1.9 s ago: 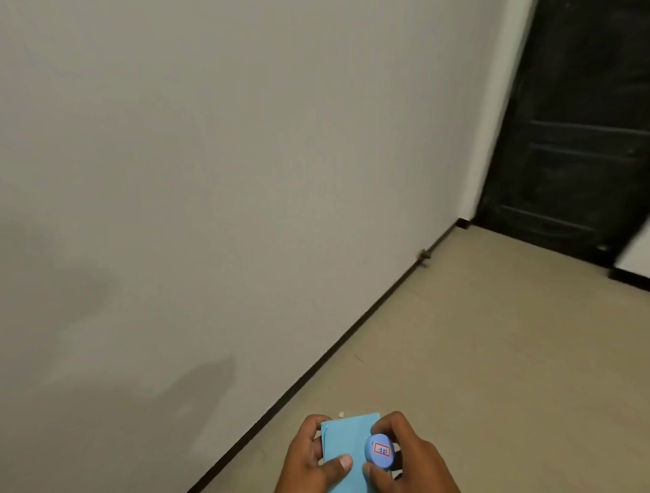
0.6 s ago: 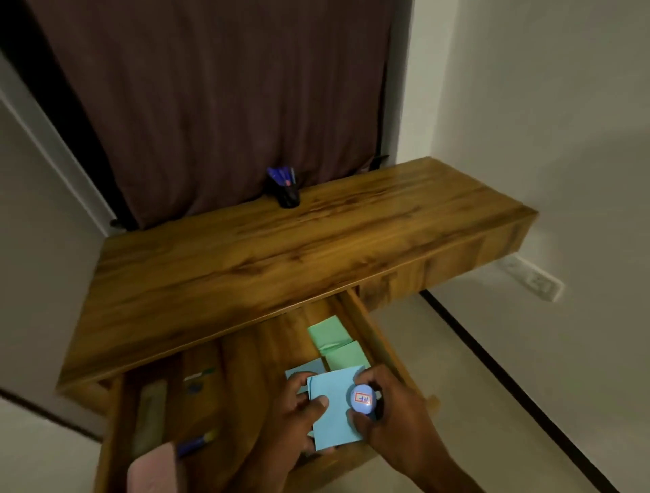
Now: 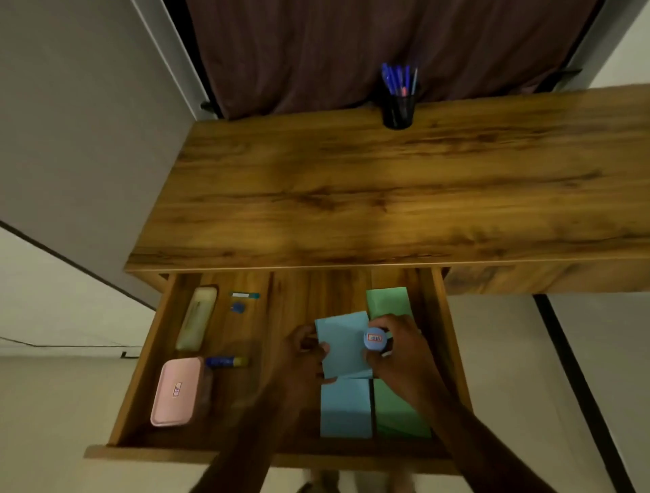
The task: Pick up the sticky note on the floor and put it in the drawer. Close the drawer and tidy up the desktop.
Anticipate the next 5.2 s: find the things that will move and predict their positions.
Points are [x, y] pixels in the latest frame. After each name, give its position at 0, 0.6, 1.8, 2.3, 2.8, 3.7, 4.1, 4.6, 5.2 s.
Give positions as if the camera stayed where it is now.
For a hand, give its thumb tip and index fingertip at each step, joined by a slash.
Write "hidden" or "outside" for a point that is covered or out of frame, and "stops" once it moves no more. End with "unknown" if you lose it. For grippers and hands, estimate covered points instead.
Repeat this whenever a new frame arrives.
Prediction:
blue sticky note pad: [344, 346] [341, 299] [341, 298] [341, 298] [341, 298] [341, 298] hidden hidden hidden
small round blue container: [375, 338] [343, 274] [163, 308] [149, 304] [176, 345] [176, 345] [176, 345] hidden hidden
wooden desk drawer: [292, 366] [292, 366] [292, 366] [292, 366] [291, 366] [288, 347] [285, 323] [296, 301] [300, 281]
left hand: [325, 347]/[321, 332] [330, 309]/[332, 291] [213, 341]/[215, 330] [226, 350]/[229, 339] [283, 451]/[294, 428] [288, 420]/[291, 396] [288, 359]/[292, 344] [294, 316]/[295, 307] [291, 287]/[294, 255]
right hand: [365, 352]/[367, 332] [356, 312]/[359, 302] [216, 346]/[220, 327] [252, 351]/[252, 329] [297, 450]/[296, 438] [309, 409]/[306, 396] [312, 351]/[307, 347] [317, 315]/[312, 312] [323, 282]/[320, 256]

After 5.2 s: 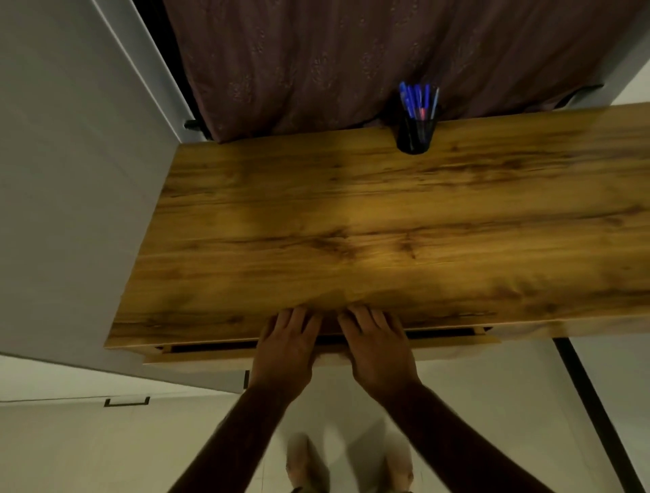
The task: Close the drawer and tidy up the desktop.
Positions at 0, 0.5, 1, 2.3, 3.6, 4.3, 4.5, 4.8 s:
black pen holder with pens: [415, 124] [415, 124] [415, 124] [415, 124] [418, 123] [513, 118] [561, 118] [631, 113]
left hand: [315, 357]/[316, 319] [314, 341]/[317, 325] [315, 347]/[319, 328] [404, 241]/[395, 224] [421, 139]/[408, 117] [519, 134]/[505, 115] [564, 137]/[552, 114] [631, 134]/[623, 110]
right hand: [352, 350]/[347, 318] [342, 338]/[343, 323] [341, 330]/[342, 321] [425, 251]/[414, 230] [422, 128]/[429, 106] [514, 127]/[529, 105] [563, 133]/[581, 106] [635, 125]/outside

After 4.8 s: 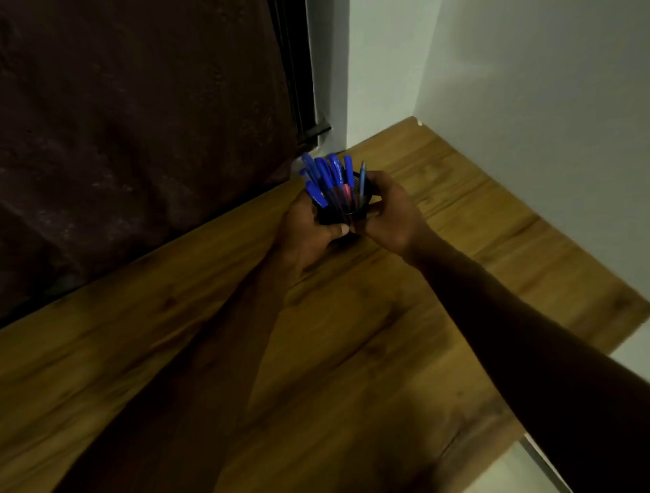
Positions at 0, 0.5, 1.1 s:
black pen holder with pens: [340, 198] [383, 154] [383, 151]
left hand: [349, 230]/[333, 195] [388, 180]/[376, 152] [390, 174]/[374, 148]
right hand: [345, 223]/[357, 176] [387, 174]/[397, 134] [382, 169]/[399, 133]

